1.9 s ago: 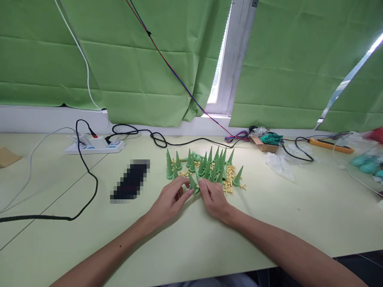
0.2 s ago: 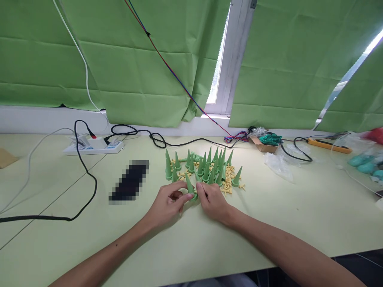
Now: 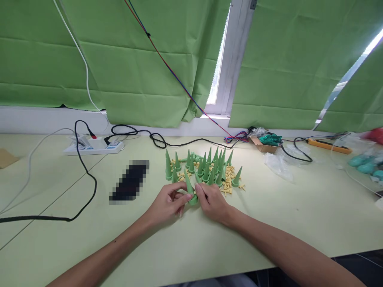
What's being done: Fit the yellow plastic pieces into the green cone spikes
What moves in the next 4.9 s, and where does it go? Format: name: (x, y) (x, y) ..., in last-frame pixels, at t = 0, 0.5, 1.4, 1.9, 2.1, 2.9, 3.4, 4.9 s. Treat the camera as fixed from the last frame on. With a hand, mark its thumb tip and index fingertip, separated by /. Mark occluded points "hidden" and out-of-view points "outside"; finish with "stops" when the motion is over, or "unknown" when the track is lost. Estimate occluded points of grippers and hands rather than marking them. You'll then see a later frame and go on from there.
left hand: (195, 195)/(186, 199) (194, 197)/(198, 199) (194, 197)/(188, 204) (189, 198)/(196, 197) (191, 198)/(193, 201) stops

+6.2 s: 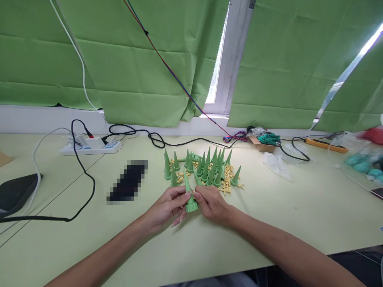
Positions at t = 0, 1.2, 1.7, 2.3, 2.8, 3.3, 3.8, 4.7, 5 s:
green cone spike: (190, 198) (189, 194) (190, 194) (190, 196) (191, 196) (191, 196) (191, 193) (187, 186) (187, 185)
left hand: (194, 193)/(193, 202) (193, 197)/(186, 207) (193, 196)/(186, 208) (196, 194)/(193, 201) (195, 193)/(195, 202) (197, 196)/(194, 202) (196, 191)/(196, 194) (193, 186)/(187, 197) (192, 186)/(187, 198)
right hand: (195, 194)/(202, 205) (192, 190)/(199, 203) (193, 189)/(199, 203) (194, 188)/(199, 203) (194, 191)/(197, 204) (195, 190)/(202, 202) (195, 190)/(203, 201) (188, 200)/(197, 208) (187, 200)/(196, 207)

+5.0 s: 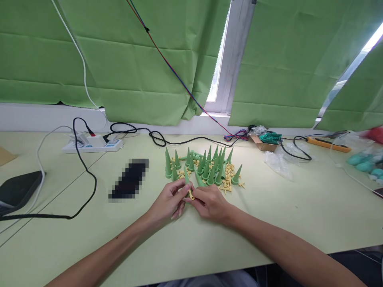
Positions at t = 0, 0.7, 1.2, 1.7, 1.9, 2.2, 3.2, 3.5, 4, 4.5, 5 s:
green cone spike: (188, 183) (188, 187) (187, 187) (184, 183) (183, 184) (181, 182) stops
small yellow plastic piece: (191, 195) (191, 194) (191, 188) (191, 189) (190, 189) (188, 188) stops
left hand: (193, 184)/(188, 196) (190, 180)/(194, 191) (191, 183)/(188, 192) (188, 188)/(185, 192) (188, 188)/(186, 189) (186, 185)/(185, 184) (189, 198)/(192, 200) (192, 202)/(194, 206) (194, 203)/(194, 209) stops
right hand: (188, 198)/(197, 205) (187, 197)/(196, 205) (190, 193)/(200, 203) (199, 182)/(196, 176) (200, 182)/(194, 175) (199, 184)/(195, 174) (199, 183)/(194, 177) (207, 182)/(199, 173) (205, 185)/(198, 176) (205, 185)/(198, 175) (203, 183)/(197, 179)

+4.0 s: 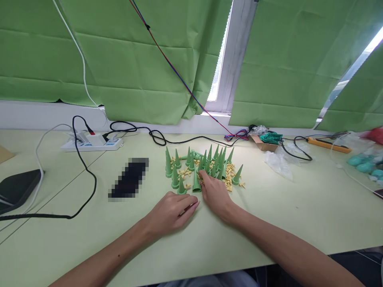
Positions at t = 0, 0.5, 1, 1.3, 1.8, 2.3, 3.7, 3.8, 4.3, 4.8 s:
small yellow plastic piece: hidden hidden hidden hidden hidden hidden (197, 191) (196, 190) (193, 192) (189, 187)
left hand: (194, 203)/(194, 209) (195, 204)/(195, 209) (195, 204)/(195, 210) (195, 204)/(195, 210) (195, 204)/(195, 211) (195, 205)/(195, 211) (191, 196)/(188, 206) (191, 195)/(189, 204) (192, 194)/(191, 198) (191, 190)/(189, 193)
right hand: (205, 184)/(198, 175) (206, 185)/(198, 174) (203, 183)/(197, 178) (204, 181)/(198, 178) (202, 184)/(197, 181) (202, 185)/(196, 182) (201, 184)/(196, 183) (200, 183)/(196, 182) (196, 185)/(191, 188) (193, 186)/(192, 185)

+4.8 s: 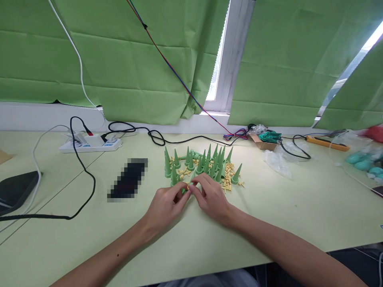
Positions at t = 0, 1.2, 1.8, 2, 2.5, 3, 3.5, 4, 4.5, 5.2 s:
small yellow plastic piece: (189, 187) (195, 183) (196, 181) (197, 179) (196, 175) (196, 175) (196, 173) (195, 173) (193, 175) (191, 180)
left hand: (190, 191)/(188, 194) (183, 183)/(180, 177) (186, 187)/(180, 195) (187, 188)/(180, 195) (189, 188)/(188, 190) (187, 184)/(187, 188) (185, 184)/(187, 187) (186, 184)/(186, 189) (185, 184)/(186, 186) (186, 185)/(189, 187)
right hand: (192, 186)/(191, 185) (196, 182)/(193, 184) (197, 181)/(194, 182) (198, 180)/(195, 182) (198, 176)/(195, 180) (199, 174)/(194, 179) (197, 176)/(195, 180) (196, 176)/(195, 178) (197, 177)/(191, 178) (194, 181)/(190, 181)

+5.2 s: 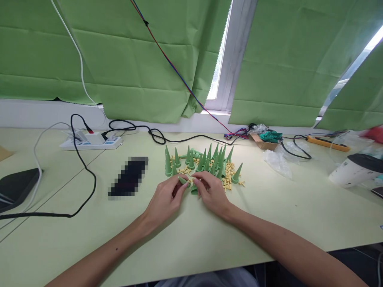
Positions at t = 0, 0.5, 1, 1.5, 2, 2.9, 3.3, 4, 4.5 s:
green cone spike: (183, 181) (183, 185) (183, 189) (185, 190) (184, 191) (183, 189) (182, 187) (184, 189) (183, 193)
small yellow plastic piece: (190, 181) (190, 185) (191, 187) (192, 188) (192, 189) (190, 186) (190, 183) (191, 187) (190, 190)
small yellow plastic piece: (191, 179) (191, 183) hidden hidden hidden hidden (192, 182) (193, 187) (194, 190)
left hand: (187, 184)/(189, 185) (189, 187)/(191, 184) (190, 190)/(193, 187) (190, 192)/(194, 187) (190, 190)/(195, 187) (189, 188)/(193, 185) (188, 186)/(191, 183) (189, 190)/(193, 187) (192, 194)/(196, 188)
right hand: (195, 179)/(190, 180) (195, 181)/(192, 186) (195, 180)/(202, 192) (195, 180)/(202, 193) (194, 180)/(200, 196) (194, 181)/(200, 198) (195, 180)/(191, 180) (195, 180)/(200, 192) (194, 181)/(202, 195)

